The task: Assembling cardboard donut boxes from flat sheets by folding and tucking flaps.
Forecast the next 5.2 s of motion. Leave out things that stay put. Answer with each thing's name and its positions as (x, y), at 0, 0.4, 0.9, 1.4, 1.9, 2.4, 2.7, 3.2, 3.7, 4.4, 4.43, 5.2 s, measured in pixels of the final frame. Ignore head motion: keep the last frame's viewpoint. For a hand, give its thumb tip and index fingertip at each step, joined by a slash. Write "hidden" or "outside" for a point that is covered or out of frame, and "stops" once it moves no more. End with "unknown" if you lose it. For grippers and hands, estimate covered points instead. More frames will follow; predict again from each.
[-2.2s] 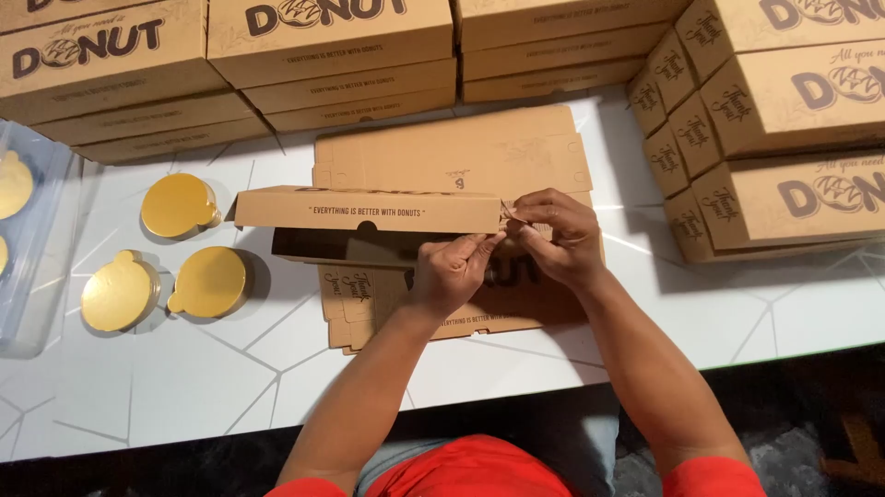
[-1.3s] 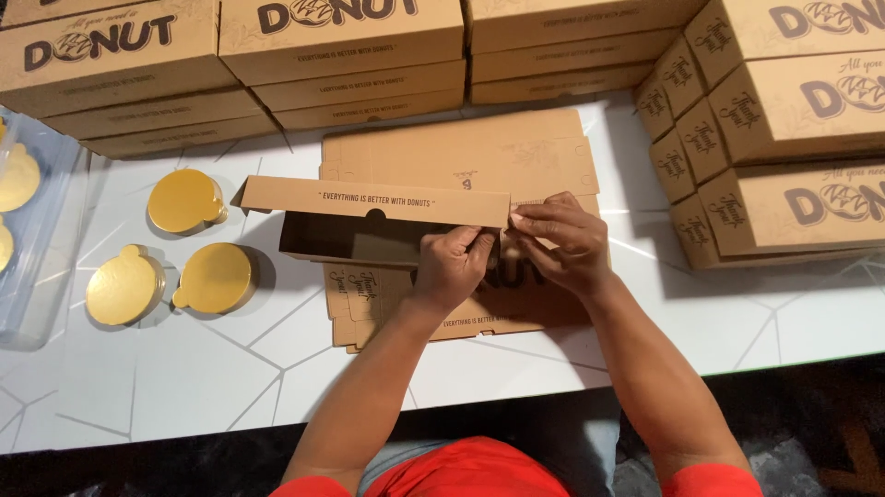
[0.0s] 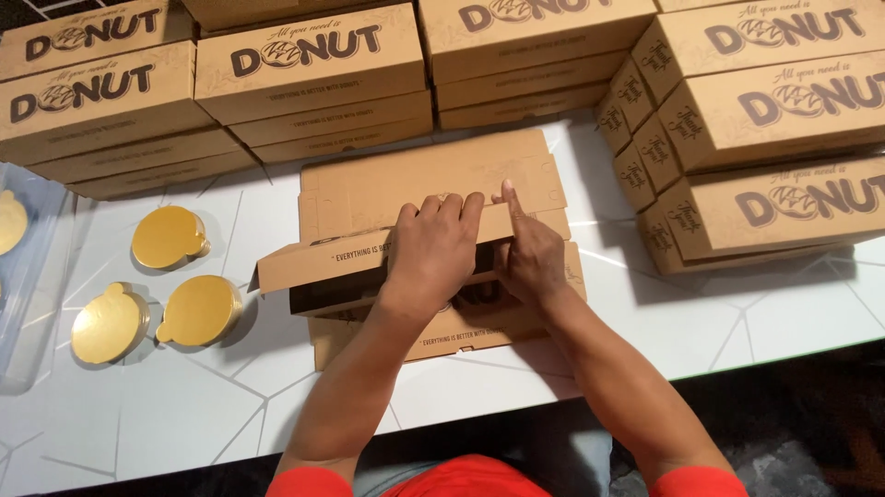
left hand: (451, 226)/(471, 205) (457, 223)/(470, 214) (460, 221)/(468, 219) (461, 222)/(467, 224) (466, 226)/(473, 217) (465, 223)/(470, 221) (466, 226)/(474, 218) (464, 222)/(471, 219) (463, 222)/(469, 225) stops
right hand: (512, 235)/(510, 187) (523, 236)/(510, 177) (525, 243)/(515, 180) (523, 245)/(506, 187) (515, 236)/(503, 191) (512, 235)/(497, 198) (506, 246)/(496, 195) (520, 242)/(500, 193) (512, 235)/(497, 190) (511, 238)/(517, 251) (510, 237)/(518, 251) (517, 231)/(499, 199)

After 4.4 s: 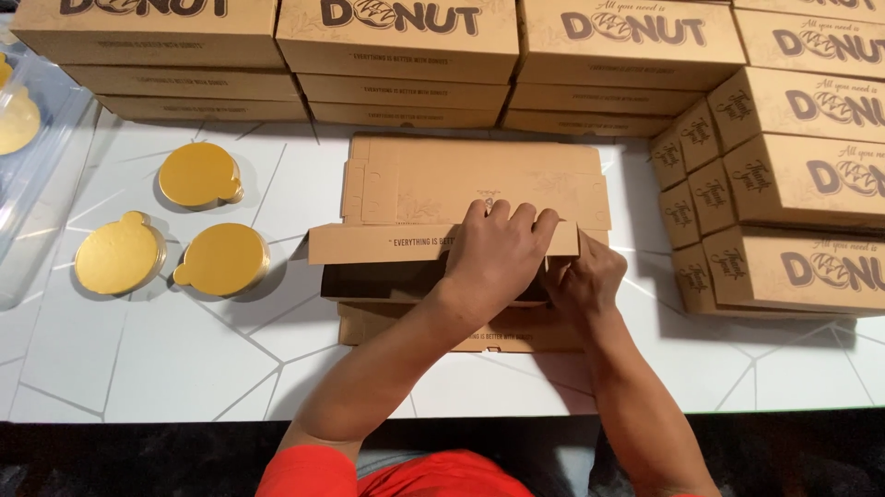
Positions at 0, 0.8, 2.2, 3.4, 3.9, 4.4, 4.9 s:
folded cardboard donut box: (444, 261) (446, 264) (517, 230) (518, 235) (525, 235) (527, 235) (533, 236)
left hand: (524, 230)/(534, 233) (528, 233)/(537, 235) (401, 252)/(426, 205) (433, 276)/(448, 252) (428, 262)/(445, 258) (416, 261)/(442, 255) (415, 245)/(425, 223)
right hand: (571, 250)/(567, 265) (578, 246)/(567, 211) (640, 216)/(669, 185) (493, 227)/(490, 260) (490, 239)/(487, 264) (487, 240)/(480, 260) (512, 215)/(498, 239)

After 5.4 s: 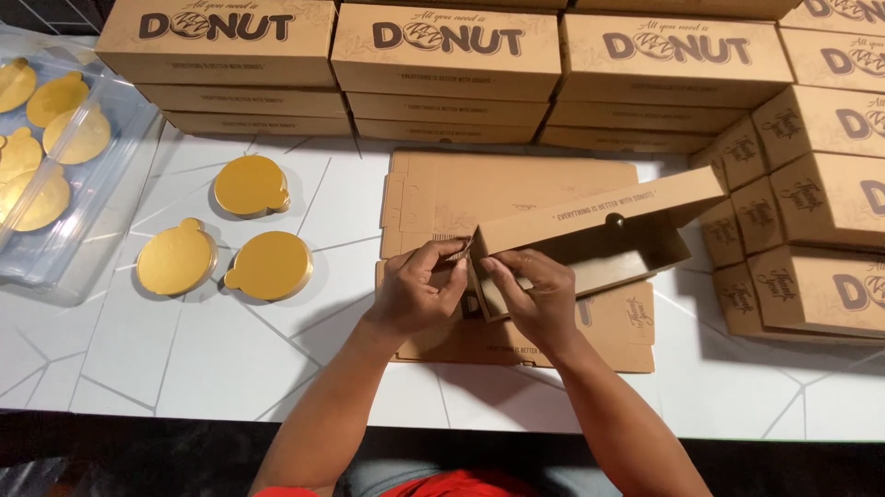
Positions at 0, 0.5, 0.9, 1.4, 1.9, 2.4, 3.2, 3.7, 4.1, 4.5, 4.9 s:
folded cardboard donut box: (588, 246) (590, 249) (590, 243) (589, 247) (590, 245) (589, 249) (569, 259) (554, 262) (534, 258) stops
left hand: (465, 261)/(463, 245) (465, 251)/(467, 242) (467, 250)/(470, 243) (471, 250)/(476, 246) (472, 254)/(475, 249) (479, 266)/(481, 258) (438, 261)/(443, 258) (427, 273)/(427, 261) (403, 255)/(405, 225) (400, 249)/(445, 209) (399, 244)/(450, 209)
right hand: (487, 263)/(488, 262) (492, 262)/(494, 262) (495, 262)/(491, 265) (492, 267)/(497, 269) (487, 276)/(496, 275) (514, 271)/(510, 274) (520, 246)/(508, 261) (555, 238)/(544, 266) (599, 264)/(619, 289) (671, 260)/(662, 198) (654, 255)/(641, 208)

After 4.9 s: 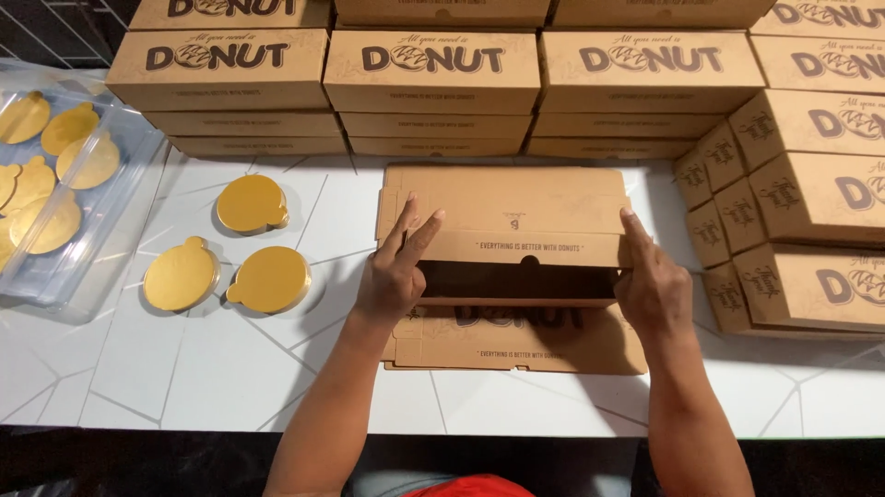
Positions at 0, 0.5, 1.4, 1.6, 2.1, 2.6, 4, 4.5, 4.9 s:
folded cardboard donut box: (523, 266) (523, 272) (521, 269) (520, 269) (528, 268) (533, 266) (519, 274) (511, 266) (504, 264)
left hand: (394, 254)/(440, 219) (401, 248)/(455, 234) (398, 258)/(441, 213) (401, 257)/(448, 219) (441, 257)/(449, 228) (405, 285)/(406, 202) (445, 319)/(437, 275) (485, 315)/(482, 228) (487, 308)/(486, 225)
right hand: (641, 258)/(625, 212) (640, 265)/(619, 223) (629, 276)/(628, 216) (630, 273)/(628, 218) (610, 264)/(617, 238) (638, 261)/(636, 243) (607, 314)/(604, 280) (538, 314)/(547, 247) (508, 306)/(507, 237)

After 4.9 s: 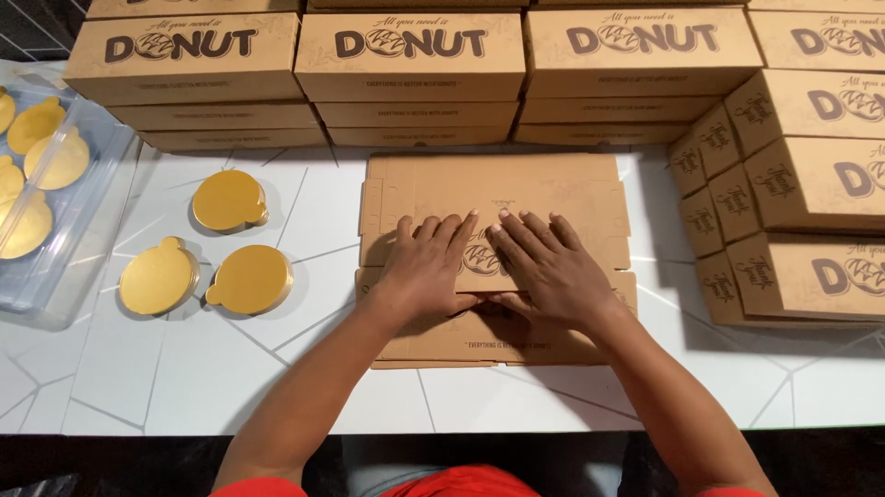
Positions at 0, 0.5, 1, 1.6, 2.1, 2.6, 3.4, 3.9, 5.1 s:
folded cardboard donut box: (491, 258) (498, 261) (502, 260) (495, 262) (499, 261) (498, 265) (500, 263) (503, 263) (835, 262)
left hand: (475, 303)/(472, 217) (467, 305)/(472, 218) (469, 301)/(476, 219) (464, 301)/(476, 215) (468, 293)/(462, 249) (448, 298)/(455, 255) (454, 296)/(452, 246) (430, 297)/(433, 251) (453, 351)/(458, 285)
right hand: (496, 301)/(494, 230) (515, 311)/(527, 214) (548, 300)/(540, 219) (501, 305)/(500, 221) (557, 298)/(553, 240) (508, 299)/(508, 240) (546, 298)/(550, 223) (573, 297)/(588, 231) outside

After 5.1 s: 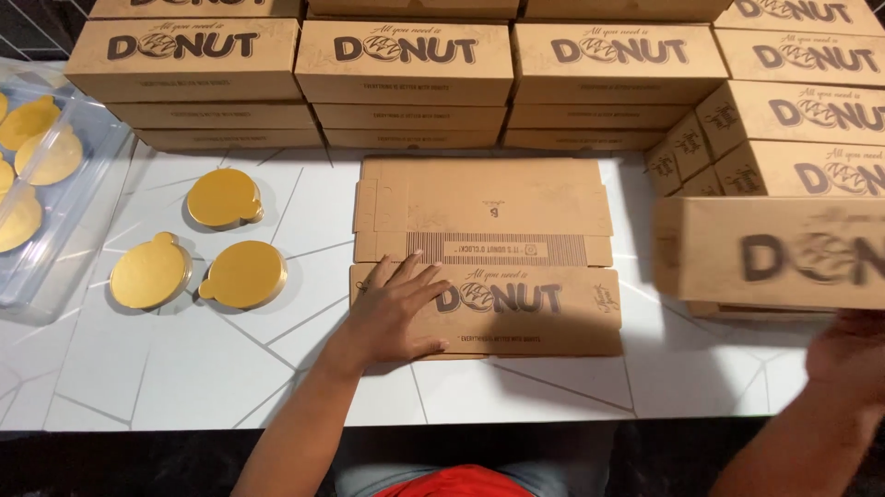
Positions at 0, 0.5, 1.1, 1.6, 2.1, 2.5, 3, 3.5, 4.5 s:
folded cardboard donut box: (795, 254) (806, 256) (819, 259) stops
flat cardboard donut box sheet: (484, 255) (484, 255) (484, 255) (484, 255) (484, 255) (484, 255) (485, 253) (518, 256) (476, 253)
left hand: (444, 347)/(449, 283) (447, 366)/(453, 296) (438, 371)/(447, 300) (404, 329)/(362, 282) (402, 355)/(390, 293) (383, 359)/(383, 303) (383, 366)/(371, 300) (356, 245)/(380, 229) (426, 306)/(420, 262)

